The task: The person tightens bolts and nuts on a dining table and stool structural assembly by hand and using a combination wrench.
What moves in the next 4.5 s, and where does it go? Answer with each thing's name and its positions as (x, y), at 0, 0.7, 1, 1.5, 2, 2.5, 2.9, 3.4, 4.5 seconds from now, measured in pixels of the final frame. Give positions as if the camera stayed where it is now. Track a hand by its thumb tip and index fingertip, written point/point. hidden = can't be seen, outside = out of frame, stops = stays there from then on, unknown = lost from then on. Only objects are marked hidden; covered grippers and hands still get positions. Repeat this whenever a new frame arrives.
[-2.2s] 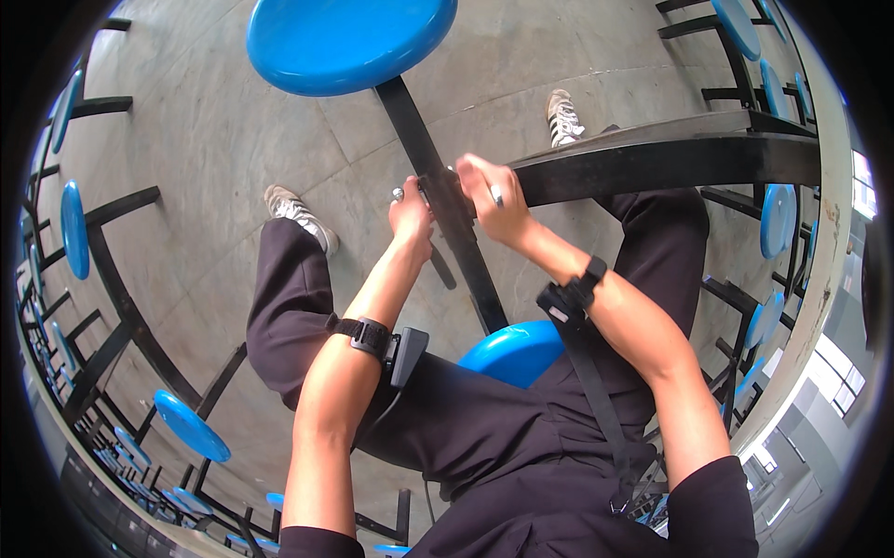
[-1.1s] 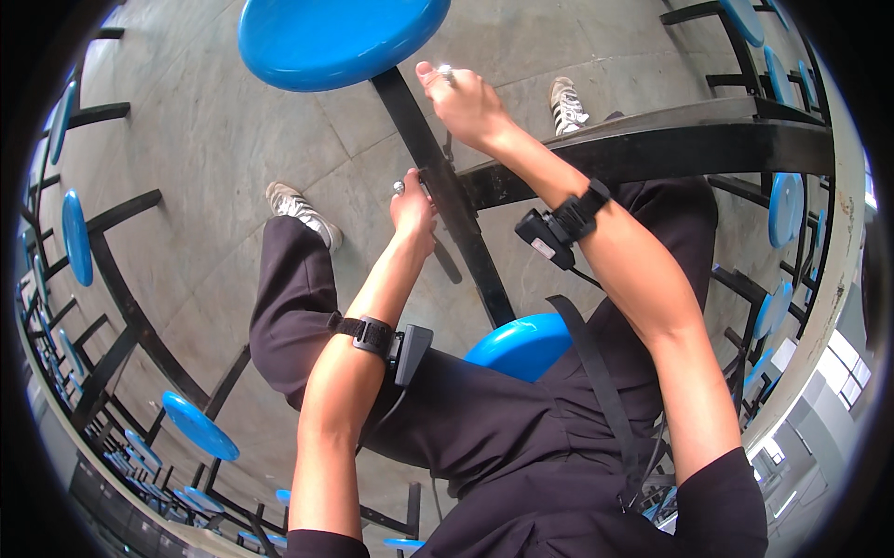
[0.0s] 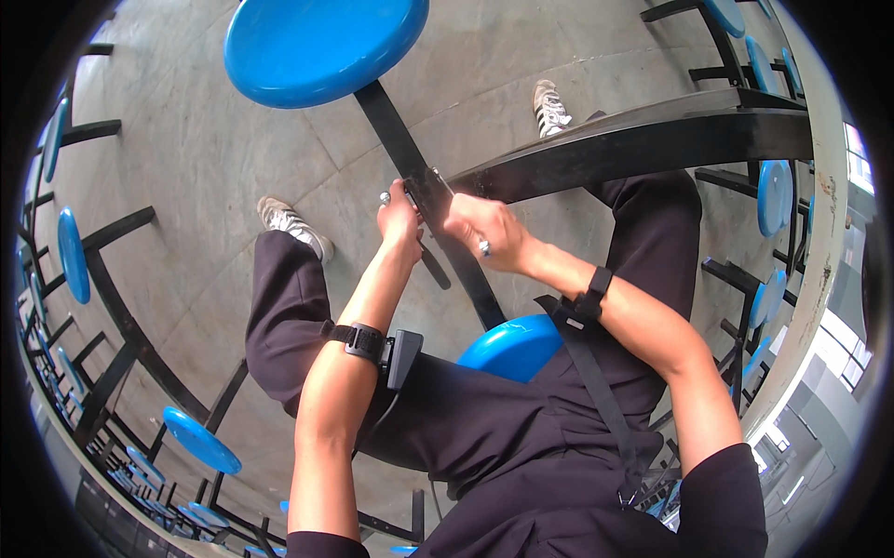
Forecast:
ratchet wrench with black handle: (425, 252) (426, 251) (421, 254) (424, 254) (423, 255) (424, 254) (425, 254) (409, 256) (406, 269)
silver combination wrench: (447, 190) (435, 152) (423, 154) (443, 185) (456, 165) (424, 157) (448, 194) (476, 152) (458, 185)
right hand: (445, 201)/(461, 209) (407, 103)/(424, 136) (385, 104)/(414, 133) (424, 176)/(438, 186) (454, 150)/(472, 172) (385, 113)/(400, 137) (438, 223)/(456, 222) (466, 169)/(486, 173) (456, 178)/(462, 175)

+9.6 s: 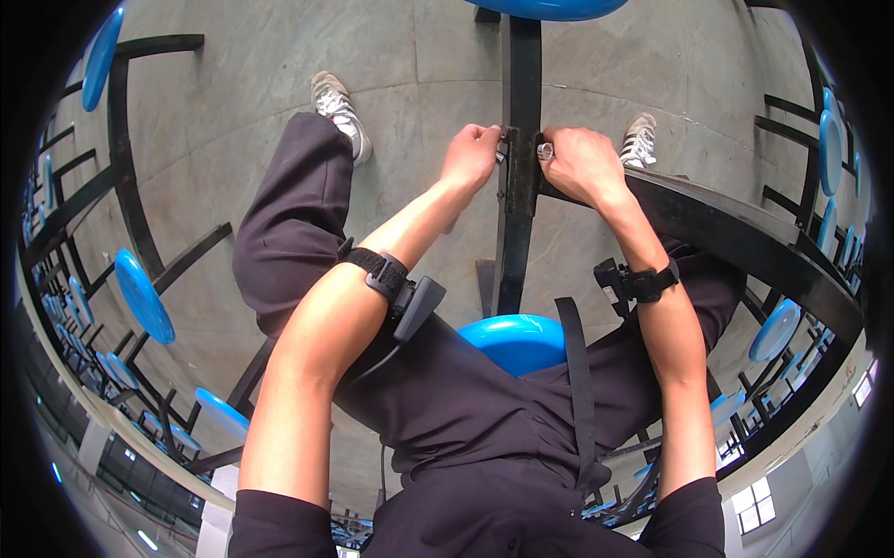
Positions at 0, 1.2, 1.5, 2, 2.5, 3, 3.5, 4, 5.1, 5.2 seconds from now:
ratchet wrench with black handle: (457, 213) (459, 212) (459, 211) (444, 199) (434, 165) (589, 171) hidden hidden (472, 256) (469, 250)
silver combination wrench: (550, 152) (550, 150) (551, 149) (546, 145) (624, 175) (632, 228) (599, 216) (596, 212) (617, 243) (619, 242)
left hand: (497, 130)/(496, 144) (497, 134)/(496, 146) (499, 130)/(496, 150) (478, 110)/(477, 132) (455, 87)/(452, 105) (672, 221)/(658, 207) (847, 338)/(863, 318) unknown
right hand: (551, 151)/(556, 153) (551, 149)/(555, 151) (549, 148)/(557, 149) (547, 145)/(554, 149) (628, 166)/(621, 164) (645, 231)/(631, 221) (619, 197)/(597, 195) (613, 197)/(592, 190) (645, 236)/(629, 241) (644, 235)/(627, 240)

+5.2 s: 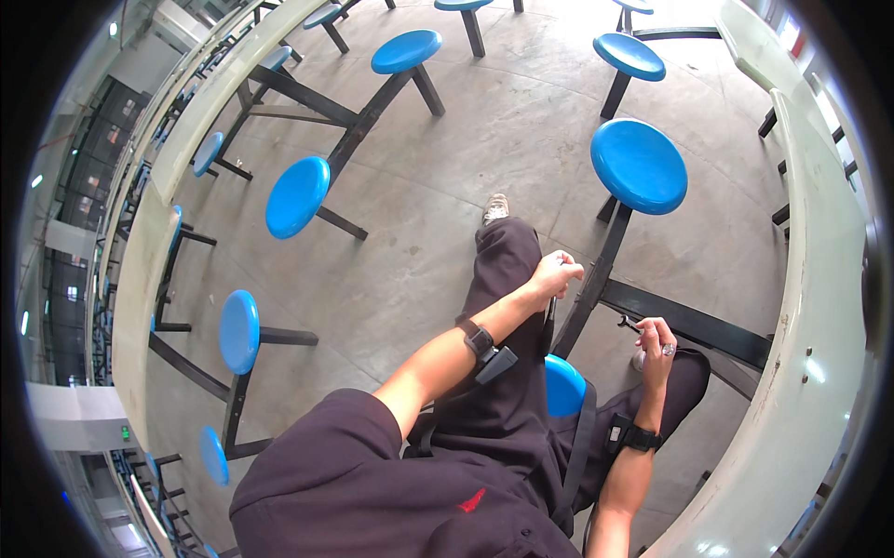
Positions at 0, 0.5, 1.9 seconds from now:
ratchet wrench with black handle: (549, 315) (542, 313) (516, 307)
silver combination wrench: (636, 326) (633, 353) (564, 385)
left hand: (584, 276)/(573, 268) (571, 268)/(564, 262) (534, 314)/(528, 306)
right hand: (650, 321)/(640, 330) (634, 335)/(628, 341) (570, 381)/(570, 366)

